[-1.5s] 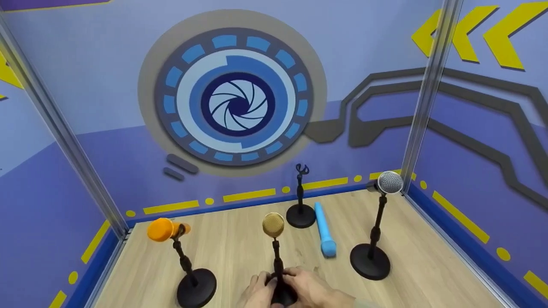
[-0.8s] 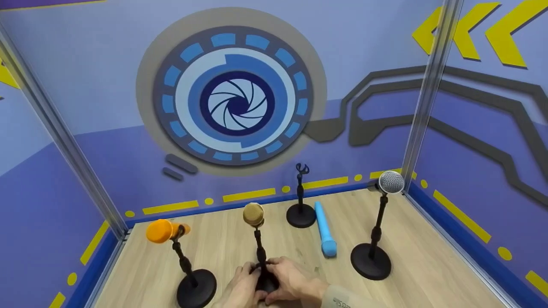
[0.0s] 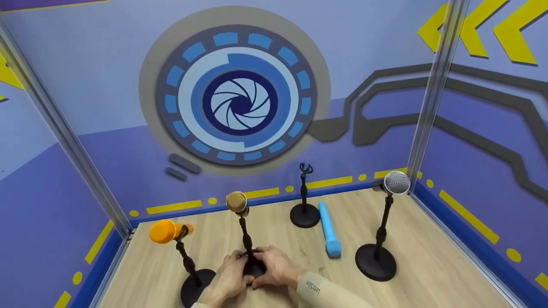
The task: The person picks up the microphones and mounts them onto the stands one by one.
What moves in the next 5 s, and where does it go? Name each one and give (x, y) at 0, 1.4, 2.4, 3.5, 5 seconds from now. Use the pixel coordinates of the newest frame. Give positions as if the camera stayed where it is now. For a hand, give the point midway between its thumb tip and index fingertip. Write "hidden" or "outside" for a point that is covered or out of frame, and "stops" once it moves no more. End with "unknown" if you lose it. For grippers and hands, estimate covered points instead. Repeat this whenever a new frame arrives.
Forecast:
black microphone stand: (304, 197) (304, 197) (304, 197) (305, 195) (295, 206)
left hand: (255, 270) (258, 266) (297, 219) (306, 196) (297, 205)
right hand: (254, 272) (266, 255) (329, 228) (325, 240) (324, 228)

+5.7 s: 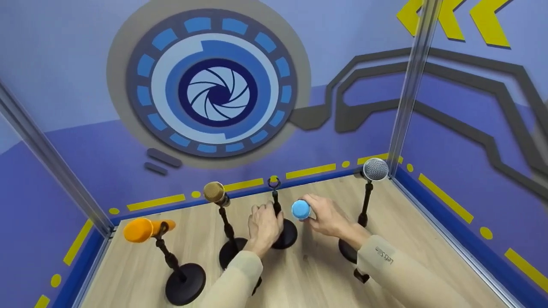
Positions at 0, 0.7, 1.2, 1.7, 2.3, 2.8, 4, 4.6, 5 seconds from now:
black microphone stand: (277, 212) (280, 228) (281, 232) (285, 238) (287, 243) stops
blue microphone: (301, 210) (304, 201) (298, 194) (294, 192) (284, 199) (282, 198) (284, 199) (287, 204) (284, 204)
left hand: (281, 211) (285, 230) (288, 237) (292, 245) (294, 250) stops
right hand: (303, 213) (301, 206) (294, 200) (291, 198) (280, 206) (279, 212) (282, 210) stops

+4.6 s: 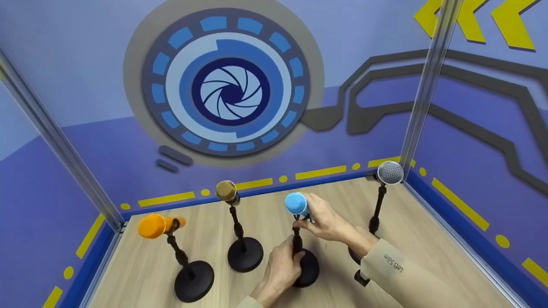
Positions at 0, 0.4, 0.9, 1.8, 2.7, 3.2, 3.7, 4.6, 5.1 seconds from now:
left hand: (304, 252) (304, 252) (303, 251) (296, 263) (299, 246) (302, 242) stops
right hand: (296, 213) (295, 214) (291, 216) (302, 226) (303, 263) (302, 261) (302, 260) (299, 268) (298, 267)

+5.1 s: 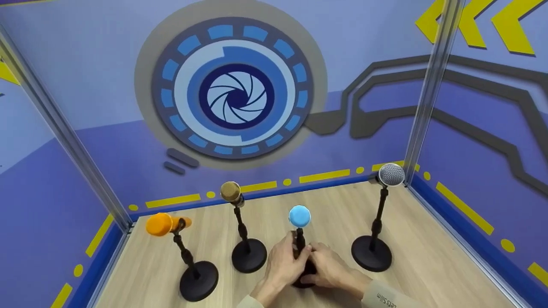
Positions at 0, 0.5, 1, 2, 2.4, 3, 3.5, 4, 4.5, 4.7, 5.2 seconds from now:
blue microphone: (300, 216) (300, 216) (300, 216) (300, 216) (300, 216) (300, 216) (299, 216) (298, 212) (296, 203) (295, 197) (295, 191)
left hand: (309, 245) (306, 246) (307, 245) (307, 246) (308, 246) (308, 239) (310, 238) (310, 235) (310, 228) (308, 225) (307, 221)
right hand: (301, 268) (302, 269) (302, 269) (302, 268) (302, 267) (303, 269) (303, 251) (303, 245) (303, 246) stops

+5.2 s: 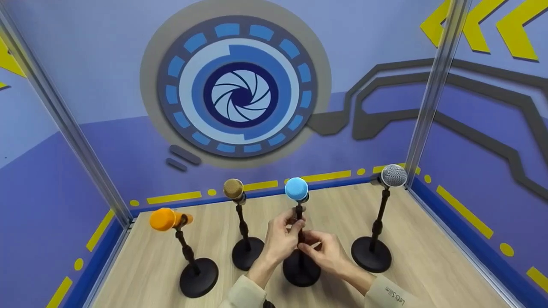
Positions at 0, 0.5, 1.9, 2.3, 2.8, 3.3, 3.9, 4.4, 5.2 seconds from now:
left hand: (309, 220) (309, 220) (308, 221) (308, 221) (308, 221) (308, 222) (308, 222) (308, 222) (304, 239)

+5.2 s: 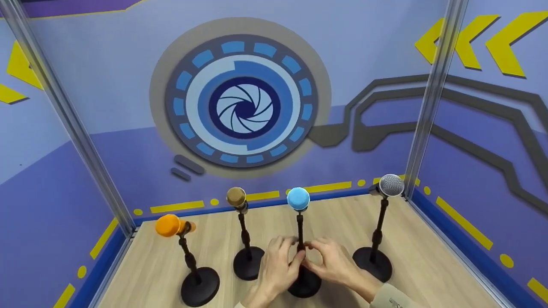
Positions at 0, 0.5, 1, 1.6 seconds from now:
left hand: (305, 248) (300, 271) (303, 278) (302, 275)
right hand: (305, 255) (308, 272) (306, 282) (306, 279)

